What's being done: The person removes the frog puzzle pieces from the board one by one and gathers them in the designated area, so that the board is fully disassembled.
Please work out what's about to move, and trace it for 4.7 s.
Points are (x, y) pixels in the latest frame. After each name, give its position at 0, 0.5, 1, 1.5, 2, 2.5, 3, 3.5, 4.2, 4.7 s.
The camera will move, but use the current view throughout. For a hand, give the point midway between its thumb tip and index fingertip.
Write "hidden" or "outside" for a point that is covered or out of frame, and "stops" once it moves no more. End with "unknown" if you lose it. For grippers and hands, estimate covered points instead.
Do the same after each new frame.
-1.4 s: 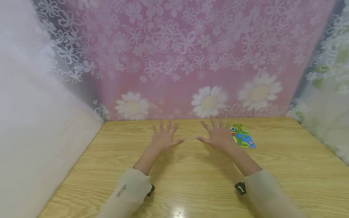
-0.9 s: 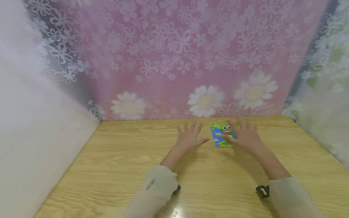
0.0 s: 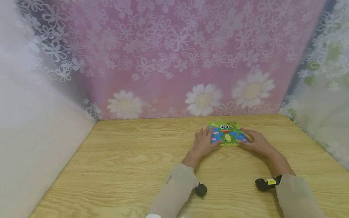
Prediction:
frog puzzle board: (227, 133) (227, 134) (226, 135) (223, 137) (216, 139) (210, 142) (204, 146) (198, 148) (190, 153) (184, 158)
green and blue corner puzzle piece: (214, 125) (214, 125) (213, 126) (210, 129) (204, 131) (199, 133) (192, 137) (186, 139) (179, 143) (172, 148)
frog eyes puzzle piece: (224, 127) (224, 127) (224, 128) (220, 130) (214, 132) (208, 134) (202, 138) (197, 140) (189, 144) (183, 148)
tree corner puzzle piece: (233, 125) (233, 125) (233, 126) (230, 128) (223, 130) (218, 132) (212, 135) (208, 137) (199, 142) (194, 146)
right hand: (242, 135) (241, 139) (240, 140) (237, 142) (231, 145) (226, 149) (220, 153) (215, 156) (207, 161) (203, 167)

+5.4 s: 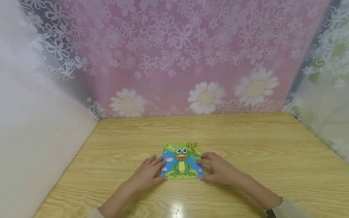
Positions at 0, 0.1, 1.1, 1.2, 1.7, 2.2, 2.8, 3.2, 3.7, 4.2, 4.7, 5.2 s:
left hand: (171, 169) (171, 168) (169, 158) unknown
right hand: (201, 170) (201, 170) (174, 148) stops

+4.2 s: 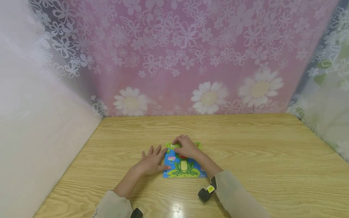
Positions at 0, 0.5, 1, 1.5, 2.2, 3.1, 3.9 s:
green and blue corner puzzle piece: (172, 148) (174, 148) (174, 148) (176, 148) (197, 145) (210, 147) (210, 148)
right hand: (177, 147) (178, 148) (177, 149) (181, 147) (201, 143) (214, 146) (214, 146)

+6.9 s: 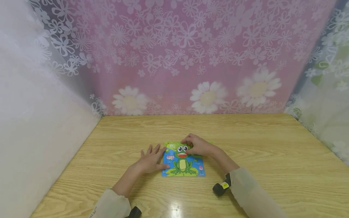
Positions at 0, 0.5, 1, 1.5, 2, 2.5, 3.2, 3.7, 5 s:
frog eyes puzzle piece: (182, 148) (183, 148) (182, 148) (182, 147) (185, 146) (199, 143) (220, 143) (223, 144) (224, 146)
right hand: (186, 147) (186, 147) (186, 147) (186, 147) (189, 145) (203, 142) (224, 142) (228, 144) (228, 145)

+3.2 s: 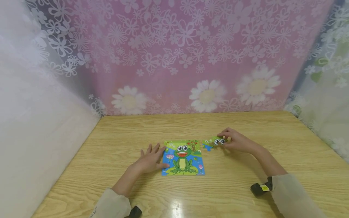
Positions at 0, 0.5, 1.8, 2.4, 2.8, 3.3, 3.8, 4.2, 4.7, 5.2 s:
right hand: (224, 140) (227, 142) (227, 144) (221, 142) (204, 144) (194, 147) stops

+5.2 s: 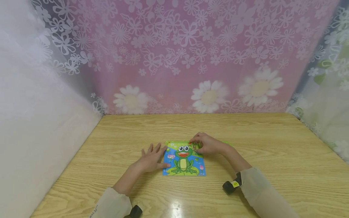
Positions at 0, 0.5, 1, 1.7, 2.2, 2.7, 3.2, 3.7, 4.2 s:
tree corner puzzle piece: (196, 145) (199, 144) (217, 141) (237, 142) (238, 145) stops
right hand: (196, 147) (202, 143) (220, 140) (239, 140) (242, 143) (242, 144) (241, 144) (242, 145) (228, 140)

